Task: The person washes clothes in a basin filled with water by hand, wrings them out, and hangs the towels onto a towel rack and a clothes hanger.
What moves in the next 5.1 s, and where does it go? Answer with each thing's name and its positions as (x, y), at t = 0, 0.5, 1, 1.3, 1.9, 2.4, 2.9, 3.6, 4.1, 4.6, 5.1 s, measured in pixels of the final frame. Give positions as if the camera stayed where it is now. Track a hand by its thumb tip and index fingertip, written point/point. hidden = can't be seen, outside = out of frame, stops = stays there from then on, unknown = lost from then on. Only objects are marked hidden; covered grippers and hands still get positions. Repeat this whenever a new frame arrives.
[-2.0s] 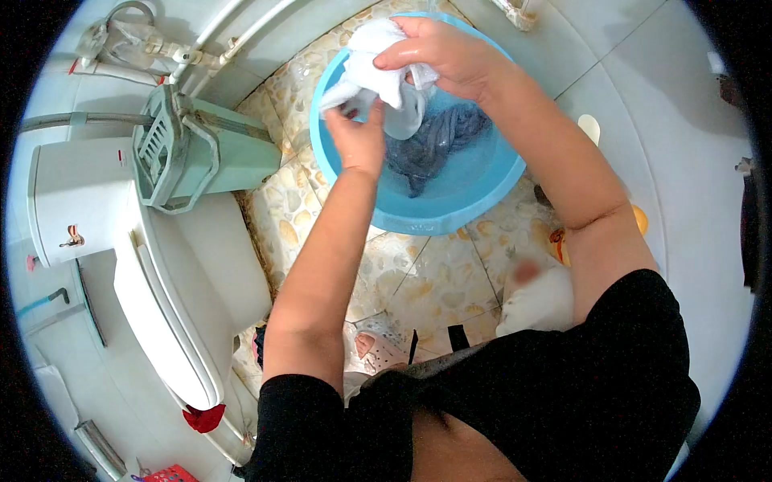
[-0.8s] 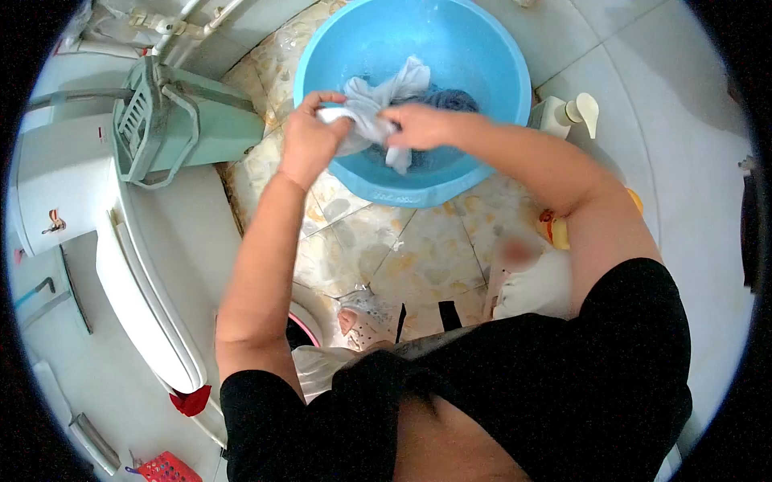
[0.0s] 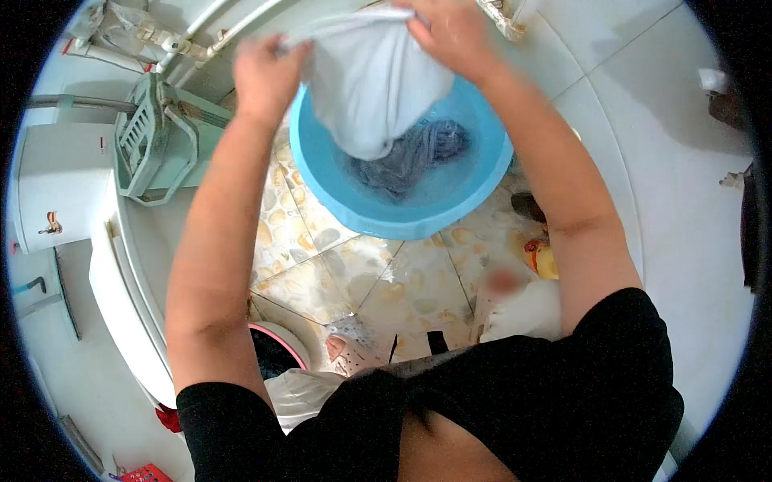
white towel: (376, 80) (394, 120) (397, 113) (395, 111) (329, 60) (388, 103) (397, 104) (374, 114) outside hidden (108, 428)
left hand: (308, 47)/(287, 43) (363, 168)/(358, 167) (388, 147)/(396, 137) (384, 147)/(387, 141) (337, 109)/(285, 85) (350, 108)/(334, 98) (315, 176)/(285, 148) (375, 189)/(362, 187) (311, 294)/(381, 308) unknown
right hand: (409, 26)/(404, 12) (432, 123)/(432, 121) (414, 140)/(410, 133) (420, 130)/(418, 124) (319, 47)/(319, 37) (425, 78)/(431, 40) (408, 75)/(414, 55) (393, 123)/(399, 100) unknown

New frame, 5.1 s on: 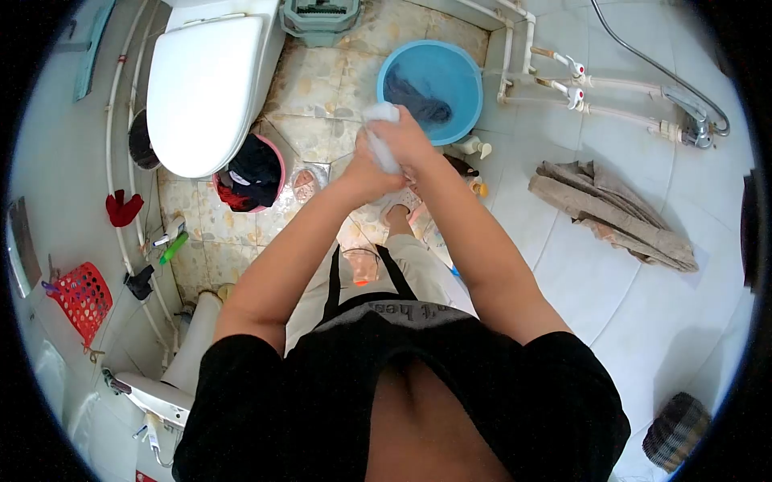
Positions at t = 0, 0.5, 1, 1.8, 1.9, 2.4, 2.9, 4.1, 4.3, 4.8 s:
white towel: (382, 136) (384, 157) (367, 148) (104, 280) (132, 229) (431, 406) (319, 215) (120, 188) (122, 272) hidden
left hand: (408, 177)/(365, 137) (354, 141)/(405, 134) (401, 190)/(388, 157) (147, 185)/(199, 109) (89, 193)/(152, 93) (409, 414)/(508, 442) (412, 328)/(415, 313) (85, 217)/(93, 193) (98, 295)/(99, 266) (159, 463)/(124, 437)
right hand: (371, 122)/(384, 112) (456, 95)/(388, 86) (344, 148)/(350, 132) (121, 259)/(89, 279) unknown

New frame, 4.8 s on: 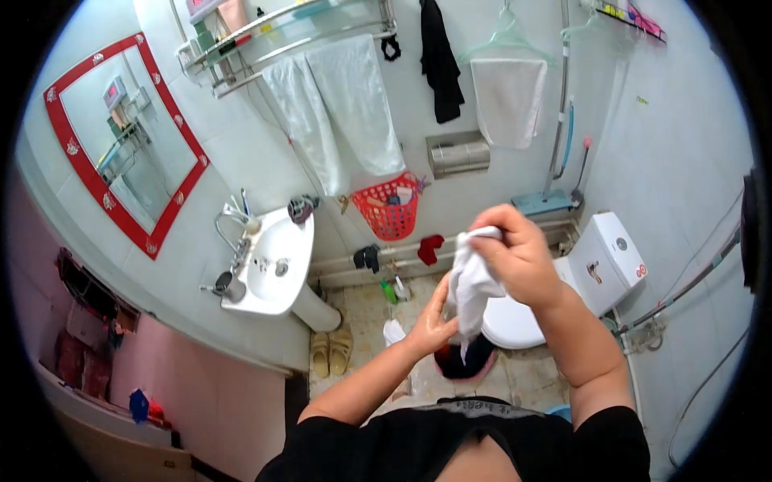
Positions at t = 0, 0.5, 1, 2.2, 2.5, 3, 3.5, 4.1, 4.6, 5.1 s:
white towel: (470, 283) (325, 241) (283, 110) (317, 145) (280, 118) (274, 120) (288, 132) (287, 127) (279, 133) (290, 129)
pale mint towel: (338, 114) (338, 114) (349, 102) (352, 93) stops
left hand: (462, 315)/(457, 282) (258, 174)/(281, 169) (286, 94)/(282, 97) (248, 108)/(251, 101) (215, 65)/(211, 60) (233, 76)/(230, 64) (236, 78)/(233, 74) (223, 87)/(213, 89) (218, 102)/(221, 107) (238, 111)/(238, 110)
right hand: (476, 241)/(476, 231) (362, 86)/(377, 81) (369, 32)/(381, 30) (287, 72)/(285, 74) (258, 39)/(253, 32) (267, 66)/(273, 68) (247, 79)/(250, 72) (266, 61)/(276, 61) (256, 88)/(268, 86) (251, 84)/(259, 89)

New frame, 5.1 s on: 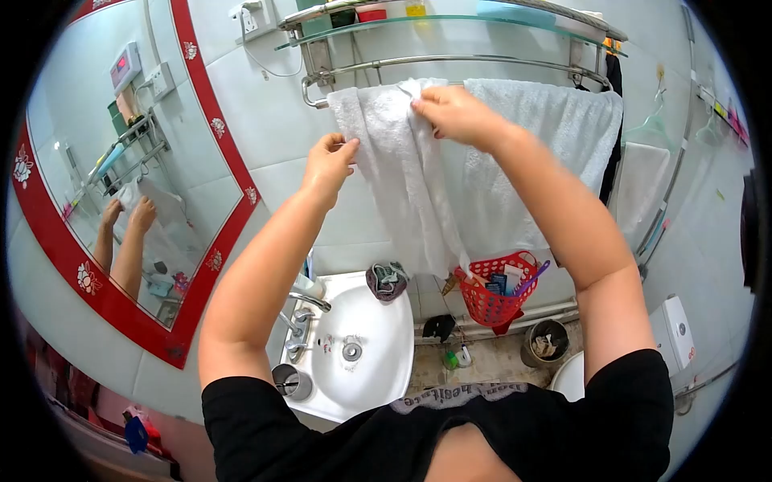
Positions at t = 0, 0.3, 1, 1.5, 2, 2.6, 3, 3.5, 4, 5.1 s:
white towel: (398, 175) (379, 134) (385, 149) (400, 158) (400, 158) (400, 158) (400, 158) hidden hidden hidden
left hand: (356, 142)/(348, 138) (272, 56)/(276, 62) (282, 66)/(279, 66) (285, 110)/(272, 104) (450, 336)/(462, 329) (516, 424)/(520, 422) (559, 468)/(558, 466) (600, 464)/(598, 464) outside outside
right hand: (415, 103)/(418, 116) (444, 27)/(448, 36) (440, 56)/(446, 63) (471, 174)/(470, 168) (518, 425)/(520, 428) outside outside unknown

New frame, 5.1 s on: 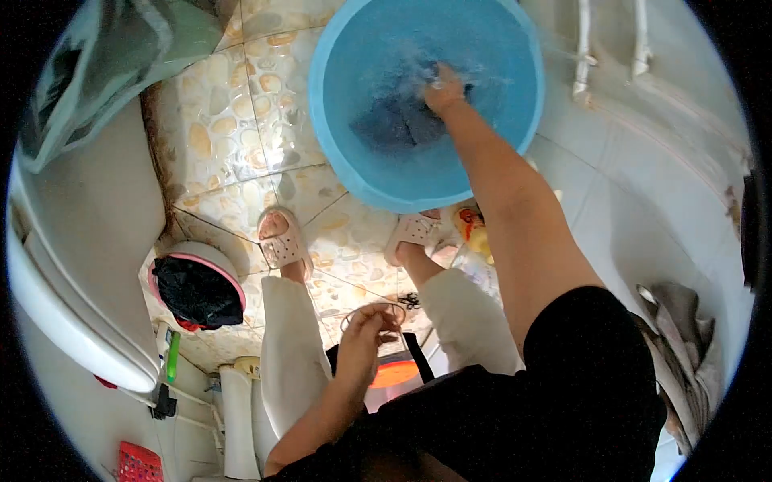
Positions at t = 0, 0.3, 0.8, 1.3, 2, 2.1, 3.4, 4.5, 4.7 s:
gray-blue towel: (404, 118) (481, 147) (466, 351) (407, 437) outside outside hidden hidden hidden
left hand: (379, 317)/(386, 308) (423, 304)/(445, 300) (523, 433)/(530, 403) outside unknown
right hand: (421, 93)/(429, 75) (520, 216)/(532, 182) (721, 365)/(723, 343) unknown

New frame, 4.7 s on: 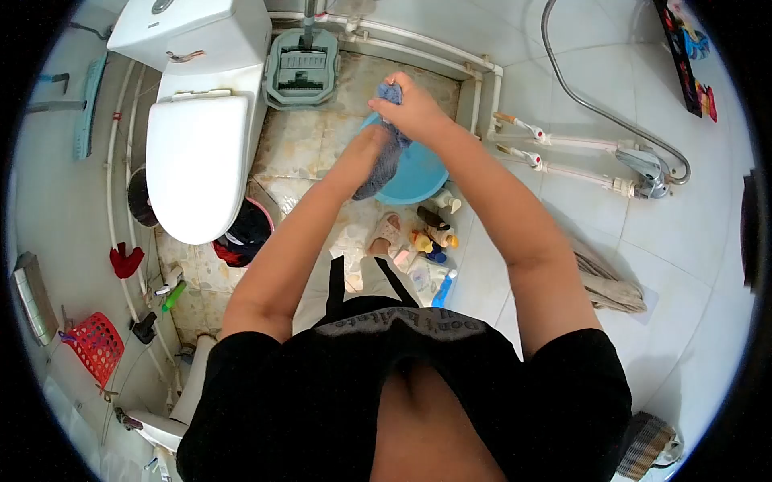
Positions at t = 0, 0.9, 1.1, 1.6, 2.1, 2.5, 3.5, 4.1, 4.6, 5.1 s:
gray-blue towel: (386, 142) (499, 124) (475, 210) (413, 170) (363, 185) (353, 173) (321, 186) (322, 117) (372, 261) (340, 201)
left hand: (387, 136)/(386, 139) (456, 196)/(445, 138) (446, 253)/(448, 234) (380, 221)/(384, 207) (330, 162)/(354, 154) (371, 171)/(352, 155) (295, 145)/(318, 139) (319, 179)/(330, 112) (409, 316)/(434, 305) (377, 252)/(390, 242)
right hand: (374, 102)/(385, 89) (457, 109)/(451, 122) (361, 130)/(369, 144) (304, 149)/(313, 164) (391, 121)/(340, 135) (337, 108)/(357, 92) (282, 145)/(271, 136) (490, 88)/(478, 63) (309, 148)/(295, 153) (297, 162)/(292, 170)

